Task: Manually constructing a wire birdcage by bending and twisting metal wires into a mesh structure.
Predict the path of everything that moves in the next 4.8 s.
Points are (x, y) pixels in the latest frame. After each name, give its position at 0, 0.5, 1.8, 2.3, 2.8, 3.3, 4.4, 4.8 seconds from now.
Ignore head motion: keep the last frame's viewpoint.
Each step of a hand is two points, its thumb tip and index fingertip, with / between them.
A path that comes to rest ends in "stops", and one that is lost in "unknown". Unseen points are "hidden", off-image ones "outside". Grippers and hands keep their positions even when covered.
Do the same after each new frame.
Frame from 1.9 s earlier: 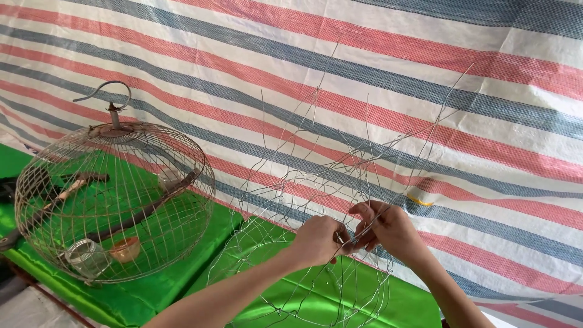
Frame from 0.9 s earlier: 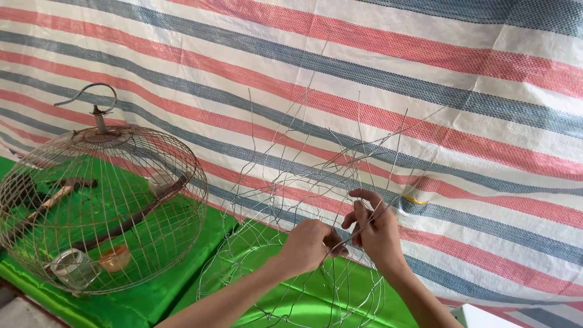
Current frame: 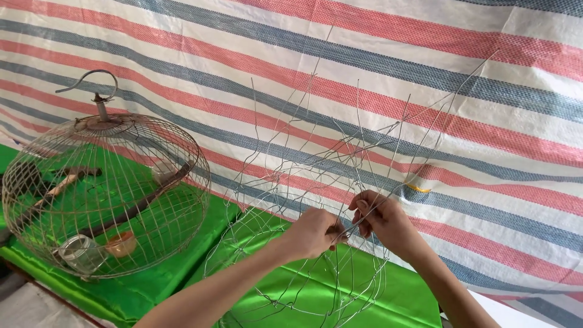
unfinished silver wire cage frame: (305, 226) (306, 227) (306, 232) (308, 238) (309, 235) (310, 236) (315, 240) (315, 240)
left hand: (341, 242)/(341, 242) (341, 244)/(342, 244) (316, 238)/(326, 217) (312, 263)/(301, 250) (278, 236)/(278, 230) (257, 226)/(258, 222) (211, 280)/(207, 260) (212, 283)/(205, 260)
right hand: (360, 204)/(352, 206) (363, 211)/(354, 213) (353, 249)/(349, 243) (356, 249)/(346, 239) (354, 247)/(346, 240) (357, 249)/(347, 239) (385, 310)/(403, 295) (384, 313)/(403, 299)

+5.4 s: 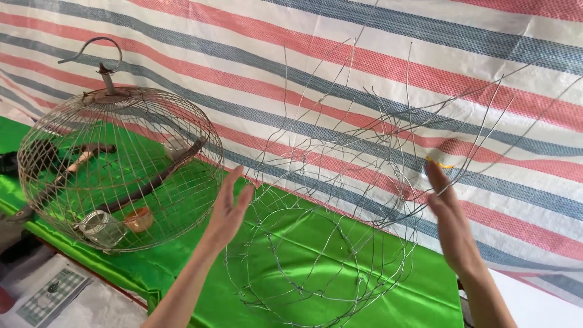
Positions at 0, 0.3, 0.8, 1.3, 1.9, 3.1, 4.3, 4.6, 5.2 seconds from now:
left hand: (252, 187)/(241, 164) (279, 199)/(253, 178) (254, 159)/(242, 148) (230, 148)/(188, 122) (277, 173)/(254, 142) (293, 173)/(290, 159) (293, 162)/(292, 166) (289, 165)/(293, 137) (295, 155)/(298, 156)
right hand: (430, 196)/(434, 161) (398, 183)/(408, 156) (401, 182)/(404, 159) (405, 189)/(407, 165) (407, 186)/(407, 165) (399, 186)/(396, 166) (398, 188)/(394, 167) (409, 185)/(401, 168) (430, 171)/(407, 156)

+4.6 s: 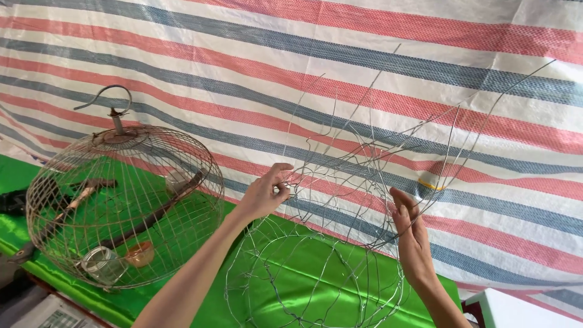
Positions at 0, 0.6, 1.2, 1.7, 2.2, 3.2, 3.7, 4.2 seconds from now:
unfinished silver wire cage frame: (323, 235) (324, 237) (342, 230) (332, 239) (327, 236) stops
left hand: (287, 194)/(290, 168) (293, 184)/(295, 186) (291, 179)/(293, 180) (286, 194)/(288, 192) (288, 192)/(289, 189) stops
right hand: (400, 209)/(392, 193) (418, 195)/(396, 181) (424, 156)/(409, 144) (415, 171)/(403, 158) (372, 222)/(386, 185) (383, 218)/(383, 201) (375, 226)/(372, 210) (378, 220)/(382, 205)

